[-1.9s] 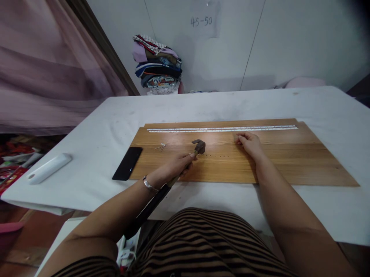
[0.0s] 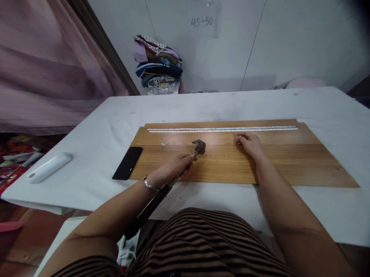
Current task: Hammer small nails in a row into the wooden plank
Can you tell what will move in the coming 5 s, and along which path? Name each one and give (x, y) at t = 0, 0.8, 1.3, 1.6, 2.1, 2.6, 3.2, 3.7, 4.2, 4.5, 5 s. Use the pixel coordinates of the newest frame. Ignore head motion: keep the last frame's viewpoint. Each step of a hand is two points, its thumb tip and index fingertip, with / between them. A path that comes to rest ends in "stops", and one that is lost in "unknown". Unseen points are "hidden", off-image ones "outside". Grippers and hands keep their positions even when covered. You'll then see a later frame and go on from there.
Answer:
claw hammer with yellow and black handle: (171, 184) (217, 148) (244, 166) (239, 171) (235, 183) stops
left hand: (195, 154)/(196, 162) (215, 102)/(221, 112) (220, 132)/(224, 142) (196, 164)/(191, 174) (191, 161)/(190, 167) stops
right hand: (239, 138)/(236, 136) (222, 151)/(212, 143) (228, 147)/(221, 142) (218, 153)/(219, 154) (216, 166)/(218, 163) (214, 167)/(216, 165) (216, 167)/(217, 164) (214, 169)/(216, 166) (215, 169)/(220, 169) (215, 168)/(219, 169) (216, 168)/(218, 165)

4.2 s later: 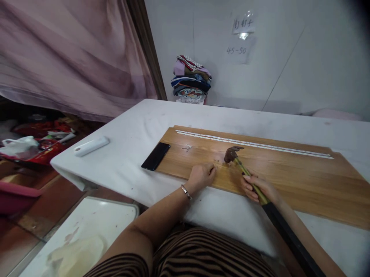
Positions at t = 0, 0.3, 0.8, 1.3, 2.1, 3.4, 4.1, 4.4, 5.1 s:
right hand: (243, 177)/(247, 179) (243, 176)/(246, 178) (245, 176)/(245, 174) (244, 177)/(242, 173) (244, 177)/(239, 170) stops

